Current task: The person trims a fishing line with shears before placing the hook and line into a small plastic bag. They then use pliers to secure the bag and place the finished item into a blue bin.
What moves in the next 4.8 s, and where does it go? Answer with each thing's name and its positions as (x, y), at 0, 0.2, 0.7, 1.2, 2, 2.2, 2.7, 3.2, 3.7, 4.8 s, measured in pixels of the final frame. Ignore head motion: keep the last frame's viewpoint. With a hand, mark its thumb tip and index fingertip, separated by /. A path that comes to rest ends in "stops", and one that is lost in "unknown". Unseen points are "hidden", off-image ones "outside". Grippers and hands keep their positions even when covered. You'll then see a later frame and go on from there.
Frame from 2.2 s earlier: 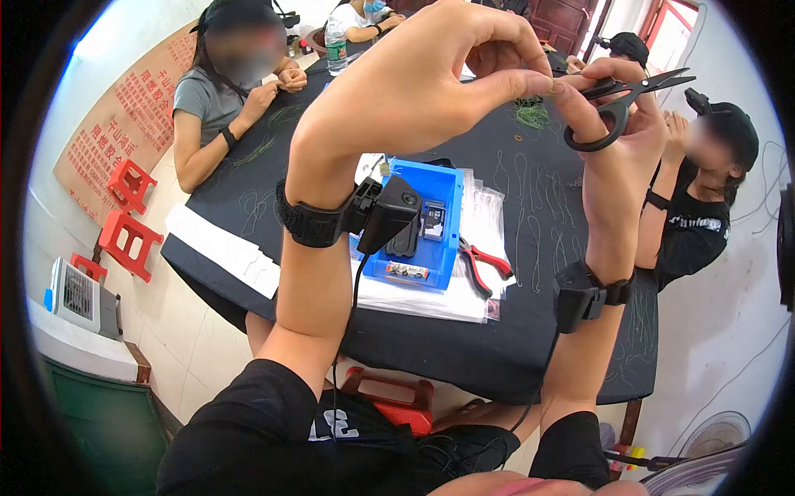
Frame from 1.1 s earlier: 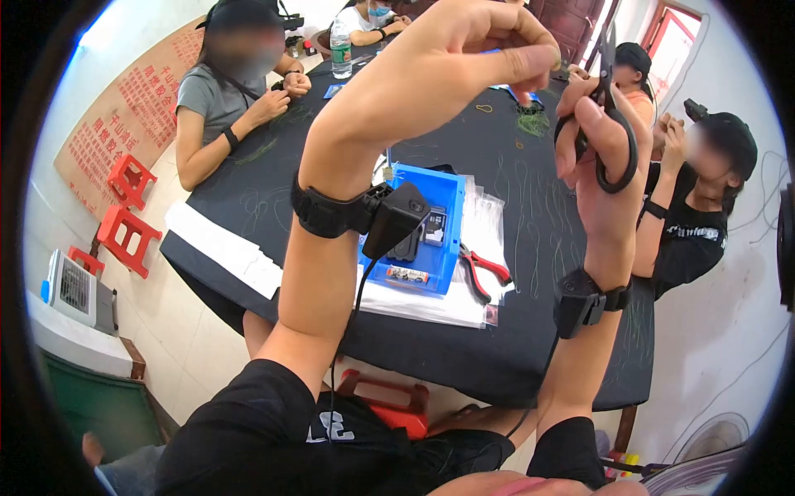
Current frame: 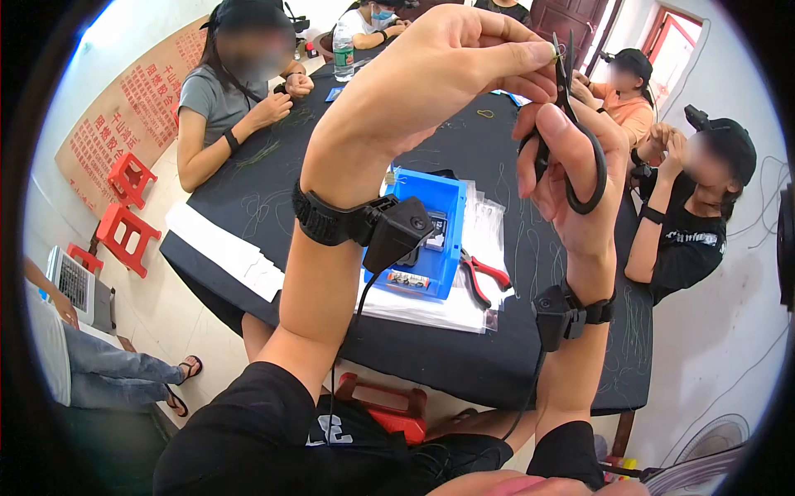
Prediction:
black scissors: (566, 115) (562, 112) (558, 111) (556, 112) (549, 112) (553, 109) (568, 106) (565, 108) (562, 108) (551, 107)
left hand: (542, 53)/(549, 58) (537, 54)/(542, 60) (538, 56)/(539, 67) (541, 60)/(542, 76) (536, 60)/(534, 78) (540, 57)/(541, 78) (556, 52)/(549, 75) (552, 55)/(543, 76) (547, 56)/(537, 75) (540, 55)/(527, 76)
right hand: (539, 108)/(517, 123) (537, 106)/(514, 124) (528, 108)/(513, 130) (523, 116)/(513, 129) (509, 118)/(513, 121) (508, 111)/(511, 122) (546, 92)/(528, 127) (533, 105)/(516, 113) (529, 102)/(511, 106) (514, 109)/(519, 115)

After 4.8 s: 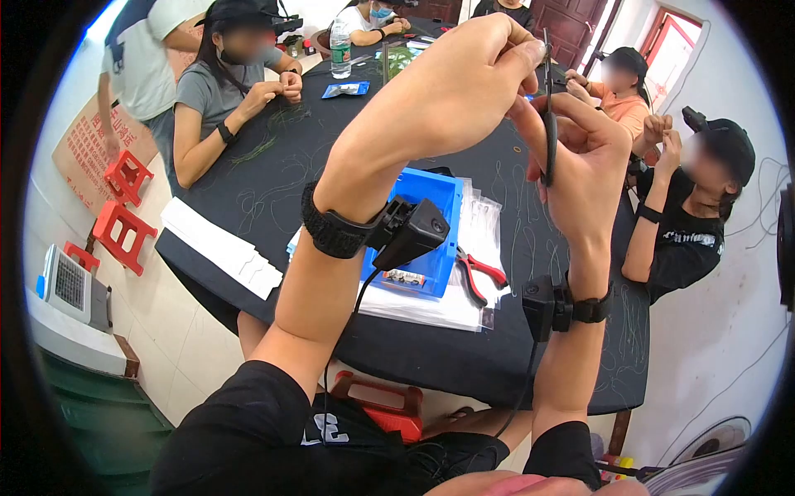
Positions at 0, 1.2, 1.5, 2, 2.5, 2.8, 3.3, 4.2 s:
black scissors: (549, 105) (634, 117) (638, 113) (641, 114) (646, 114) (642, 113) (637, 112) (635, 115)
thin fishing line with hook: (544, 48) (565, 82) (580, 85) (589, 87) (590, 87) (590, 91) (584, 91) (576, 89)
left hand: (538, 52)/(526, 73) (559, 75)/(546, 97) (588, 84)/(606, 54) (580, 93)/(597, 75) (580, 94)/(604, 73) (577, 100)/(600, 79) (572, 100)/(592, 81) (559, 84)/(566, 75)
right hand: (511, 107)/(516, 113) (577, 93)/(602, 78) (585, 93)/(599, 80) (594, 95)/(601, 79) (597, 93)/(605, 77) (600, 97)/(604, 82) (596, 101)/(600, 85) (584, 100)/(594, 85)

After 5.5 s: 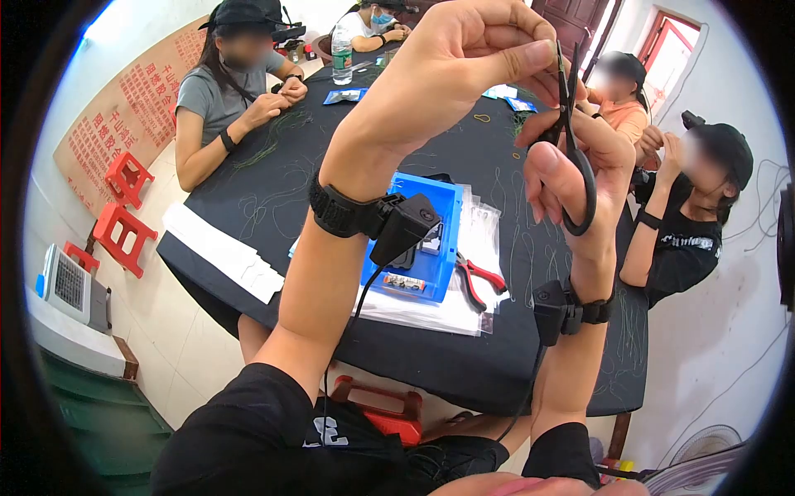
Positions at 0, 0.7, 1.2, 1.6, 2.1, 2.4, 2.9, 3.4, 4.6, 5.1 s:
black scissors: (568, 134) (558, 130) (552, 128) (548, 125) (551, 130) (550, 130) (543, 125) (557, 119) (476, 223) (470, 228)
thin fishing line with hook: (559, 58) (551, 57) (547, 55) (544, 54) (547, 57) (544, 57) (538, 55) (536, 60) hidden hidden
left hand: (551, 43)/(559, 53) (548, 41)/(558, 58) (543, 40)/(556, 59) (540, 37)/(550, 57) (541, 40)/(551, 59) (539, 40)/(551, 60) (534, 39)/(546, 56) (530, 37)/(540, 53) (449, 30)/(450, 41) (418, 12)/(422, 15)
right hand: (520, 149)/(522, 139) (510, 141)/(517, 130) (495, 143)/(510, 126) (496, 136)/(509, 124) (496, 144)/(509, 134) (495, 146)/(508, 136) (490, 141)/(507, 132) (506, 124)/(515, 118) (489, 221)/(488, 217) (482, 215)/(479, 213)

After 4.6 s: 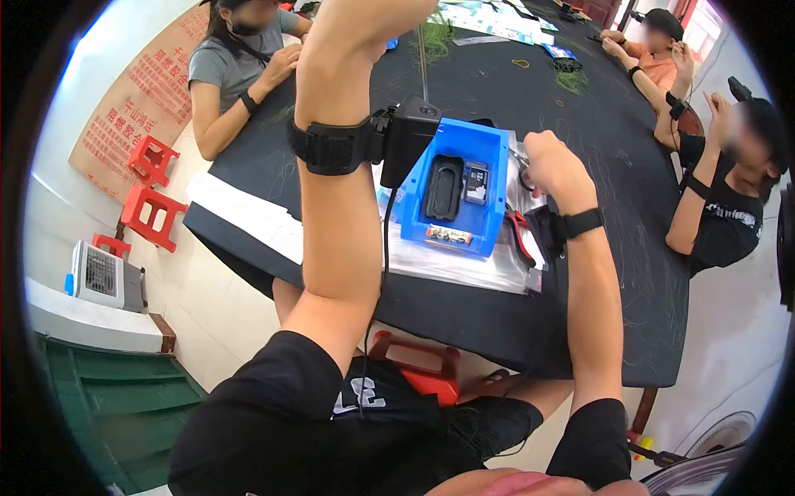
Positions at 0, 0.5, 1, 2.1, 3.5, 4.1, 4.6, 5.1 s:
right hand: (538, 170)/(536, 165) (530, 163)/(527, 161) (531, 156)/(531, 155) outside outside (634, 0)/outside outside outside

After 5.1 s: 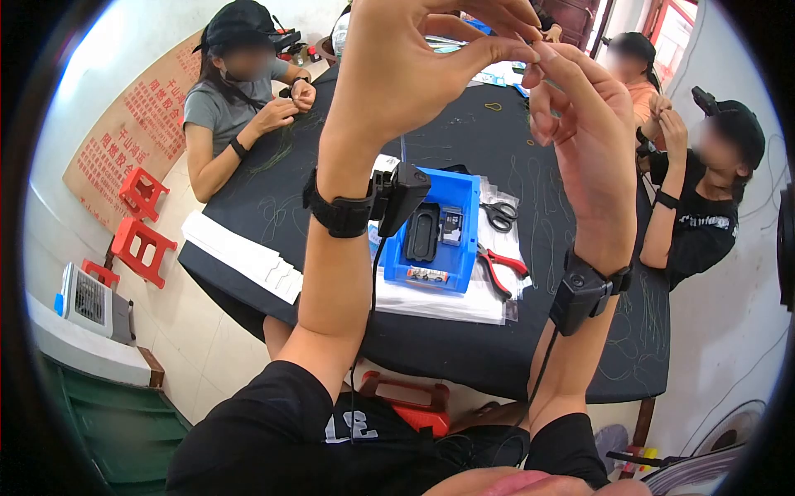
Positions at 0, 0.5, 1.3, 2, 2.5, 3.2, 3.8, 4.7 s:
thin fishing line with hook: (532, 45) (529, 45) (493, 23) (389, 39) (390, 43) (377, 51) (381, 53) (383, 57)
left hand: (520, 41)/(530, 14) (515, 36)/(529, 12) (478, 14)/outside (384, 25)/(386, 7) (387, 32)/(388, 14) (362, 46)/(353, 51) (373, 56)/(364, 62) (373, 65)/(371, 67)
right hand: (556, 51)/(523, 49) (551, 51)/(521, 59) (522, 48)/(492, 54) (386, 132)/(386, 78) (383, 137)/(386, 79) (384, 136)/(381, 82) stops

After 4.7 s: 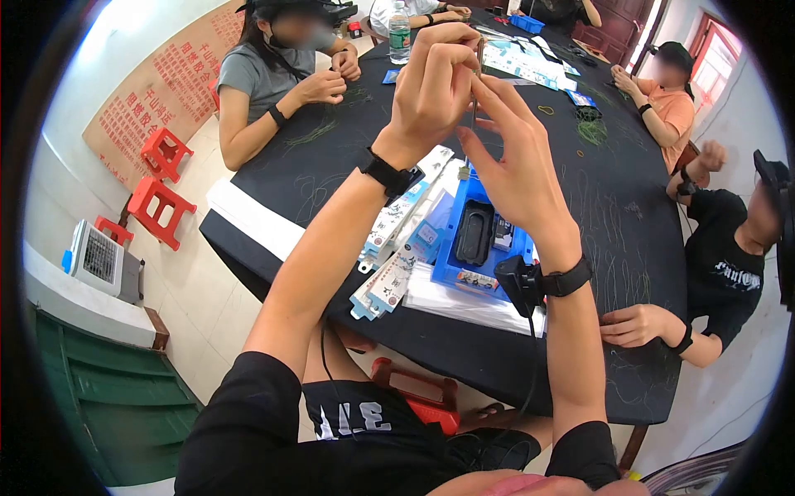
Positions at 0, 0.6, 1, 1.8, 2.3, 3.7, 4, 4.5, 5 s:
thin fishing line with hook: (481, 45) (485, 43) (487, 46) (482, 78) (479, 110) hidden hidden hidden hidden
narrow clear plastic bag: hidden hidden hidden hidden hidden hidden (472, 314) (472, 313) (493, 295)
left hand: (466, 51)/(468, 53) (474, 51)/(473, 52) (478, 53)/(475, 52) (478, 78)/(465, 78) (475, 115)/(462, 110) (487, 114)/(484, 111) (492, 119)/(490, 113) (491, 121)/(488, 115) (500, 126)/(492, 119)
right hand: (465, 131)/(470, 75) (469, 129)/(474, 75) (468, 132)/(476, 77) (471, 130)/(473, 78) (482, 134)/(477, 117) (545, 240)/(558, 240) (527, 335)/(528, 327) (528, 335)/(527, 330) (572, 262)/(570, 260)

